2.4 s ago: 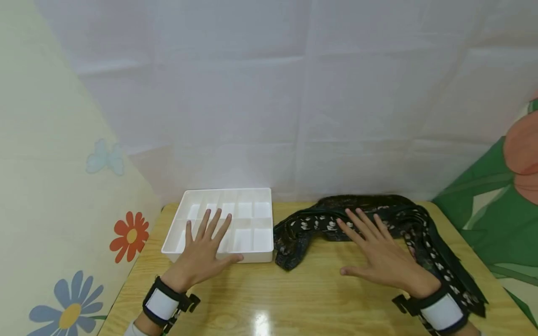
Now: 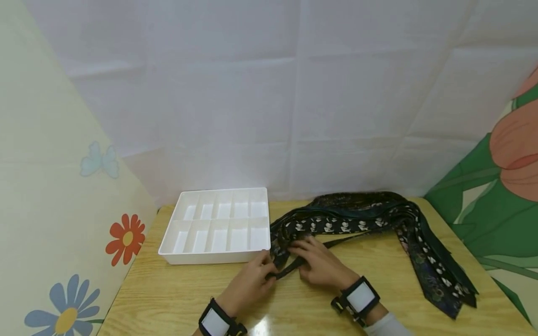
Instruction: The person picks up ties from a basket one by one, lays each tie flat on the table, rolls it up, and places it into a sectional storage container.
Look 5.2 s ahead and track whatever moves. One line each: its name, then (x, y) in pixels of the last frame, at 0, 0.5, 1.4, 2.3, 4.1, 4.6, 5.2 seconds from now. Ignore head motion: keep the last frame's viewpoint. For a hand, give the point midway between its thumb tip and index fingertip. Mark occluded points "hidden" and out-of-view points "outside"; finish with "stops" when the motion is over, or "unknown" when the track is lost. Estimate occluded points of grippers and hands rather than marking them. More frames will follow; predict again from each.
dark paisley patterned tie: (351, 238) (347, 238) (318, 251) (317, 255) (302, 277) stops
left hand: (288, 277) (283, 277) (237, 267) (205, 267) (161, 270) (169, 272) (181, 268)
right hand: (307, 259) (309, 253) (340, 250) (383, 251) unknown

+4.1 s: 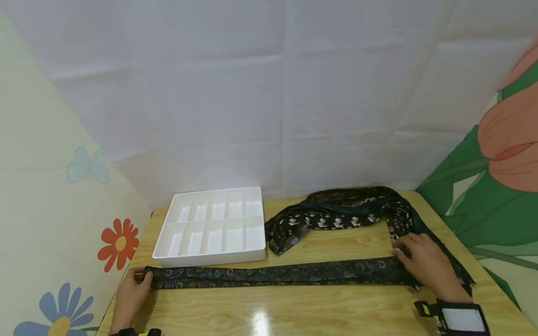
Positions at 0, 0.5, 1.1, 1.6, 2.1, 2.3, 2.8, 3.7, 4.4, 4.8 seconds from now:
dark paisley patterned tie: (298, 274) (297, 275) (298, 275) (298, 275) (297, 275) (297, 274) (296, 275) (295, 274) (289, 275) (321, 272)
left hand: (156, 274) (164, 275) (176, 271) (177, 275) (171, 273) (179, 274) (184, 272) (203, 274) (202, 275) (206, 275)

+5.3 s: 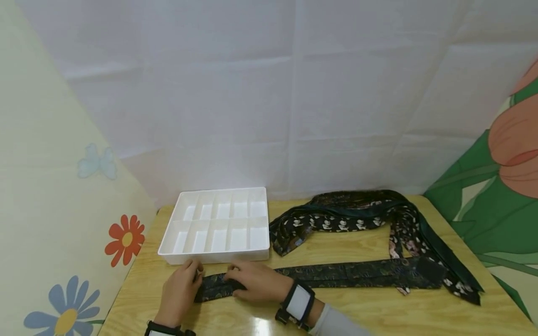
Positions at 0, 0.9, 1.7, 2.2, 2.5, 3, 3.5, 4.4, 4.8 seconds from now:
dark paisley patterned tie: (315, 276) (313, 276) (316, 276) (317, 276) (317, 276) (322, 277) (323, 277) (328, 277) (328, 276)
left hand: (213, 276) (210, 280) (223, 286) (225, 291) (226, 291) (235, 287) (237, 287) (244, 283) (248, 284)
right hand: (239, 290) (222, 291) (228, 285) (225, 289) (226, 290) (231, 289) (237, 287) (246, 284) (248, 283)

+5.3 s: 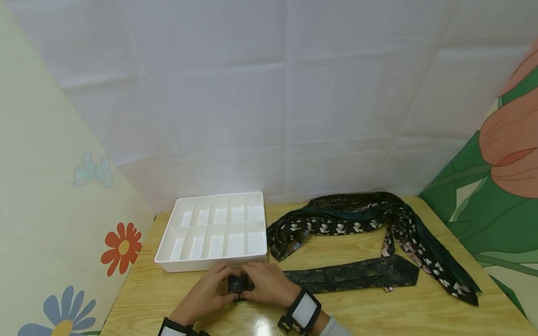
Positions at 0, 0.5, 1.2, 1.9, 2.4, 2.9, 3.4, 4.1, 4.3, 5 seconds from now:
dark paisley patterned tie: (324, 279) (321, 279) (320, 278) (319, 276) (317, 277) (315, 277) (313, 277) (255, 286) stops
left hand: (250, 289) (250, 289) (255, 289) (259, 288) (262, 289) (265, 290) stops
right hand: (249, 289) (252, 290) (255, 288) (259, 287) (262, 288) (265, 290) stops

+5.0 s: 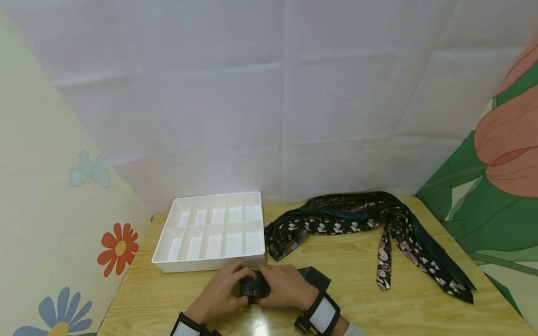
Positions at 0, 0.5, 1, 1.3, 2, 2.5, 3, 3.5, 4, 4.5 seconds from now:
dark paisley patterned tie: (254, 287) (253, 287) (256, 285) (257, 285) (259, 290) (266, 289) (267, 287) (263, 281) (264, 276) (247, 261)
left hand: (265, 288) (267, 287) (266, 287) (268, 287) (272, 292) (276, 281) (273, 279) (275, 273) (278, 271) (260, 259)
right hand: (265, 291) (266, 288) (268, 288) (270, 289) (273, 293) (281, 292) (282, 289) (279, 284) (277, 275) (274, 257)

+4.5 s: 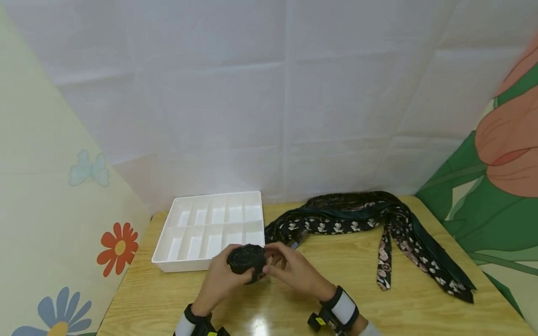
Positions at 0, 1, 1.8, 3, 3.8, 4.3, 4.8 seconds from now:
dark paisley patterned tie: (247, 260) (207, 229) (213, 232) (214, 234) (211, 241) stops
dark teal tie: (357, 215) (357, 215) (357, 215) (357, 214) (354, 220) (348, 239) (324, 253)
left hand: (260, 258) (217, 232) (223, 236) (226, 234) (278, 225) (279, 232) (259, 239)
right hand: (274, 257) (272, 241) (272, 242) (311, 209) (297, 219) (299, 239) (338, 254)

